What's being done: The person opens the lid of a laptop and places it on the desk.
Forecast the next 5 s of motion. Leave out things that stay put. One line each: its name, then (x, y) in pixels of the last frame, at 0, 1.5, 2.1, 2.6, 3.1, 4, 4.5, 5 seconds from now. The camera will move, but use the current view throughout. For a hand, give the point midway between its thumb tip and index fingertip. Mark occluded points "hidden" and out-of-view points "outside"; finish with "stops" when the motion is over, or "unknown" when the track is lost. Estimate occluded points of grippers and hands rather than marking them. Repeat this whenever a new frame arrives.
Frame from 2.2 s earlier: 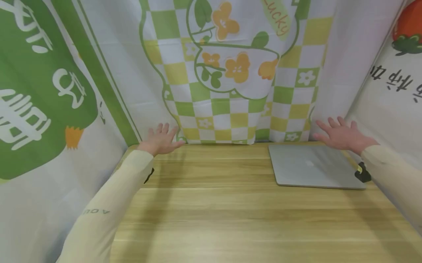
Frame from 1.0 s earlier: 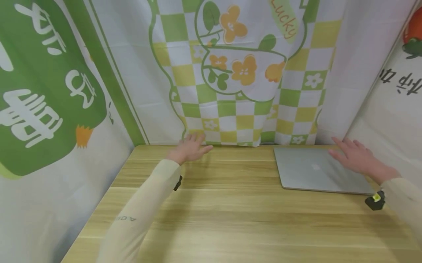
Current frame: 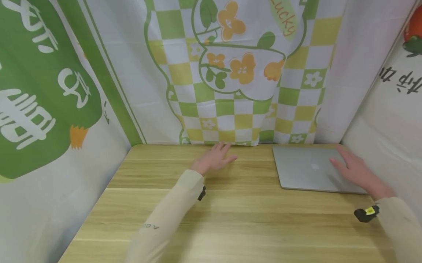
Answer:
left hand: (227, 149) (255, 159) (263, 160) (268, 159) (269, 161) (276, 170) (273, 171) (272, 174)
right hand: (326, 151) (342, 167) (347, 170) (347, 168) (351, 171) unknown

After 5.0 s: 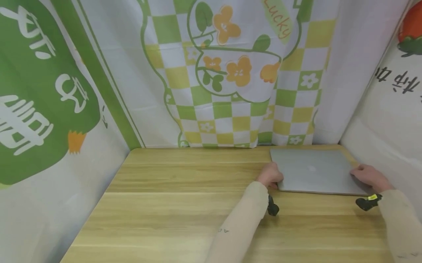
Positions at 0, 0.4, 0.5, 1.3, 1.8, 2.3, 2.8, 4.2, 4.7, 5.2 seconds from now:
silver laptop: (314, 171) (314, 172) (313, 172) (311, 173) (310, 174) (308, 176) (307, 177) (300, 181) (297, 182) (293, 183)
left hand: (270, 175) (269, 175) (269, 175) (266, 176) (264, 176) (262, 176) (259, 178) (250, 180) (248, 182) (244, 182)
right hand: (344, 173) (343, 173) (343, 173) (342, 175) (341, 176) (340, 177) (339, 179) (333, 184) (330, 184) (326, 185)

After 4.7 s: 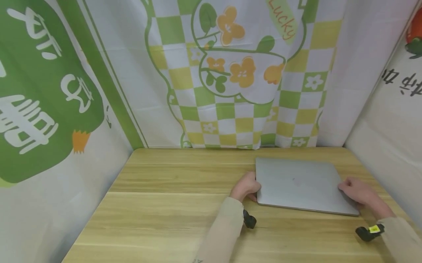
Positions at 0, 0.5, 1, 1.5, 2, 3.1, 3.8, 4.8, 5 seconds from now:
silver laptop: (300, 184) (296, 185) (292, 188) (286, 190) (281, 192) (268, 194) (263, 196) (254, 197) (253, 198)
left hand: (251, 183) (247, 183) (243, 184) (237, 187) (231, 187) (219, 190) (215, 191) (207, 197) (206, 199)
right hand: (333, 187) (329, 187) (324, 190) (319, 192) (314, 194) (302, 197) (298, 197) (289, 196) (287, 196)

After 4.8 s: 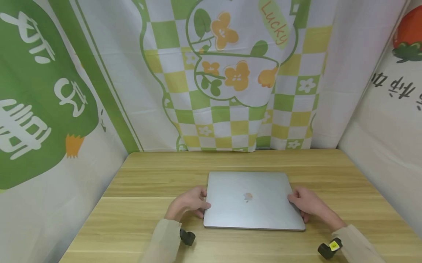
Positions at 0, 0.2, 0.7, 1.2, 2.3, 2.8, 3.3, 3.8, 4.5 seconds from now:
left hand: (203, 200) (201, 202) (198, 204) (197, 206) (202, 208) (198, 210) (198, 208) (198, 207) (196, 212)
right hand: (284, 198) (282, 198) (280, 200) (278, 201) (275, 204) (246, 206) (234, 214) (230, 223) (227, 224)

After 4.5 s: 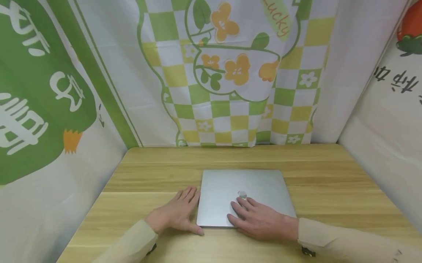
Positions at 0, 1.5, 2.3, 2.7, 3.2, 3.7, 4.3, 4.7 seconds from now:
right hand: (227, 219) (229, 215) (230, 208) (231, 201) (231, 196) (231, 191) (232, 184) (232, 169)

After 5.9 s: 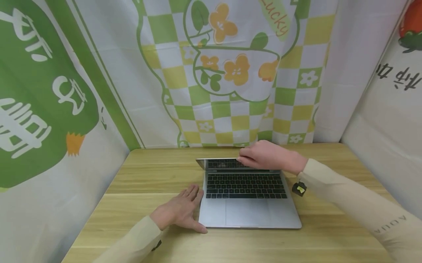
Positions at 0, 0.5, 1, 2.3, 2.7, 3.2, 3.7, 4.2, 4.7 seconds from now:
silver laptop: (247, 191) (247, 189) (247, 186) (247, 181) (246, 179) (246, 178) (246, 177) (246, 177) hidden
right hand: (237, 161) (240, 158) (247, 148) (258, 133) (263, 128) (265, 124) stops

